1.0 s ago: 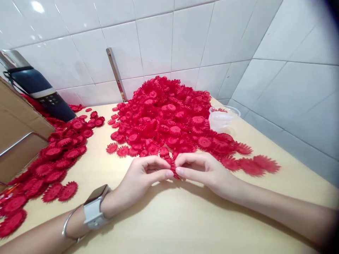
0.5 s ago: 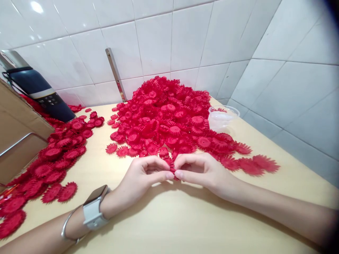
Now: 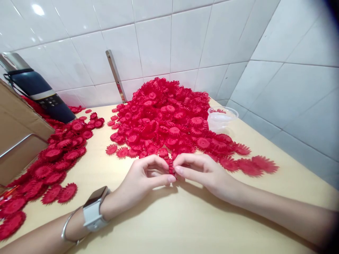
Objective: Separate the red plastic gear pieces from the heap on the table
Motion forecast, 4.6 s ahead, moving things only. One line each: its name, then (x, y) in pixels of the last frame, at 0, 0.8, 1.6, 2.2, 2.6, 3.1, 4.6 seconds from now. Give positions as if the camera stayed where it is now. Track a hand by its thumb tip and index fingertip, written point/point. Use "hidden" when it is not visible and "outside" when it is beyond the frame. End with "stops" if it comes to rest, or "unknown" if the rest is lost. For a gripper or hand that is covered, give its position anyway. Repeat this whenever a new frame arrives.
stack of red gear pieces: (171, 167) (152, 147) (158, 151) (255, 205) (207, 182) (173, 161) (172, 174)
left hand: (176, 180)/(171, 173) (154, 151)/(150, 151) (157, 156)/(156, 152) (243, 209)/(245, 200) (204, 185)/(200, 188) (173, 169)/(173, 165) (173, 175)/(171, 176)
right hand: (174, 168)/(177, 178) (174, 203)/(172, 219) (172, 215)/(166, 204) (175, 200)/(167, 200) (178, 220)/(165, 217) (179, 171)/(174, 174) (175, 174)/(176, 181)

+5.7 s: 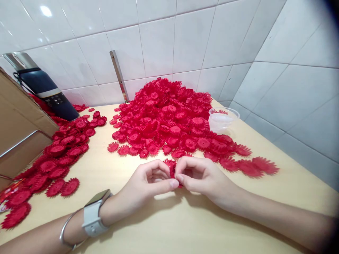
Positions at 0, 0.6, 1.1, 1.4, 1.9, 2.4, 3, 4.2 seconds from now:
stack of red gear pieces: (172, 170) (173, 172) (173, 173) (173, 173) (172, 172) (169, 166) (162, 158) (171, 168)
left hand: (178, 182)/(174, 179) (173, 175)/(174, 176) (174, 176)/(174, 177) (173, 177)/(174, 177) (171, 178)/(171, 178) (163, 169)/(165, 173) (156, 158)/(156, 164) (169, 168)/(170, 169)
right hand: (174, 177)/(181, 182) (175, 175)/(177, 179) (174, 177)/(176, 181) (174, 176)/(177, 183) (175, 174)/(183, 179) (177, 168)/(183, 175) (181, 162)/(187, 170) (173, 168)/(174, 174)

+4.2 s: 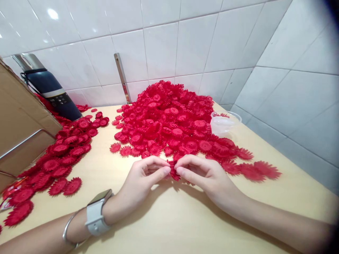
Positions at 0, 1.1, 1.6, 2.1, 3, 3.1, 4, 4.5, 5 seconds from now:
stack of red gear pieces: (173, 169) (173, 169) (168, 165) (164, 161) (164, 158) (167, 162) (173, 169) (173, 170) (167, 165)
red plastic gear piece: hidden hidden hidden hidden (181, 157) (181, 158) (190, 168) (193, 167) (192, 154)
left hand: (172, 170)/(173, 170) (177, 180)/(174, 172) (163, 167)/(165, 171) (159, 163)/(161, 166) (157, 162)/(156, 167) (158, 165)/(157, 169) (166, 172)/(167, 180) (166, 171)/(161, 178) (162, 167)/(156, 171)
right hand: (176, 170)/(176, 176) (176, 177)/(178, 183) (182, 169)/(186, 176) (186, 164)/(191, 172) (187, 160)/(192, 168) (187, 161)/(191, 168) (182, 171)/(182, 180) (190, 173)/(183, 170) (187, 159)/(184, 157)

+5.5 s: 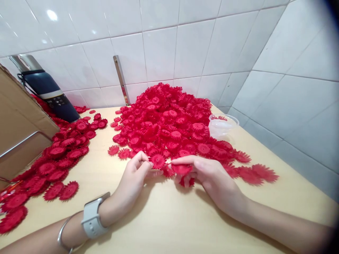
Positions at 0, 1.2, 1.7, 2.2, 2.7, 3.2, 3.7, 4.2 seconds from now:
stack of red gear pieces: (157, 162) (153, 173) (155, 183) (143, 166) (165, 171) (170, 172) (175, 180) (174, 178)
red plastic gear piece: hidden (181, 181) (183, 187) (188, 191) stops
left hand: (154, 165)/(149, 169) (169, 174)/(159, 169) (177, 190)/(179, 195) (158, 161)/(154, 166) (170, 180)/(171, 155) (176, 184)/(171, 170) (178, 194)/(180, 174) (176, 191)/(178, 172)
right hand: (186, 162)/(172, 166) (173, 177)/(175, 171) (174, 196)/(169, 187) (184, 159)/(185, 157) (180, 178)/(174, 180) (177, 180)/(173, 189) (173, 179)/(179, 188) (176, 179)/(178, 186)

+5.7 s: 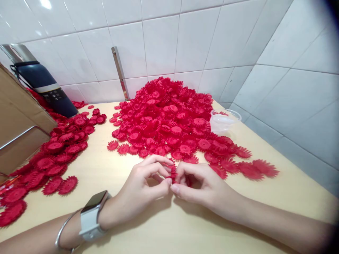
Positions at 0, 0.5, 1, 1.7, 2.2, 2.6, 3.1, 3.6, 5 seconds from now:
stack of red gear pieces: (174, 174) (171, 168) (157, 161) (157, 155) (174, 170) (177, 173) (177, 170) (176, 170) (162, 154)
left hand: (170, 182)/(171, 189) (163, 174)/(161, 184) (152, 166)/(147, 173) (154, 158)/(150, 166) (168, 173)/(171, 177) (180, 187)/(180, 185) (176, 182)/(177, 181) (172, 172)/(178, 178) (157, 156)/(160, 164)
right hand: (171, 186)/(182, 191) (191, 173)/(201, 183) (195, 160)/(204, 171) (187, 159)/(186, 159) (181, 186)/(182, 190) (177, 171)/(180, 175) (175, 180)/(183, 174) (176, 174)/(180, 173) (184, 161)/(188, 167)

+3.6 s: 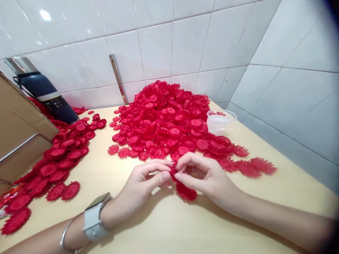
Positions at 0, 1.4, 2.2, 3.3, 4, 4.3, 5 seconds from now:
stack of red gear pieces: (174, 171) (161, 156) (168, 167) (172, 171) stops
left hand: (171, 174)/(177, 179) (156, 158)/(159, 166) (163, 165)/(166, 171) (172, 177)/(173, 176) (173, 177)/(171, 175) (173, 178)/(171, 177) (173, 180)/(172, 180)
right hand: (174, 175)/(179, 174) (182, 163)/(187, 168) (174, 175)/(172, 180) (172, 175)/(174, 180) (172, 175)/(175, 181) (173, 175)/(176, 182) (172, 178)/(177, 182)

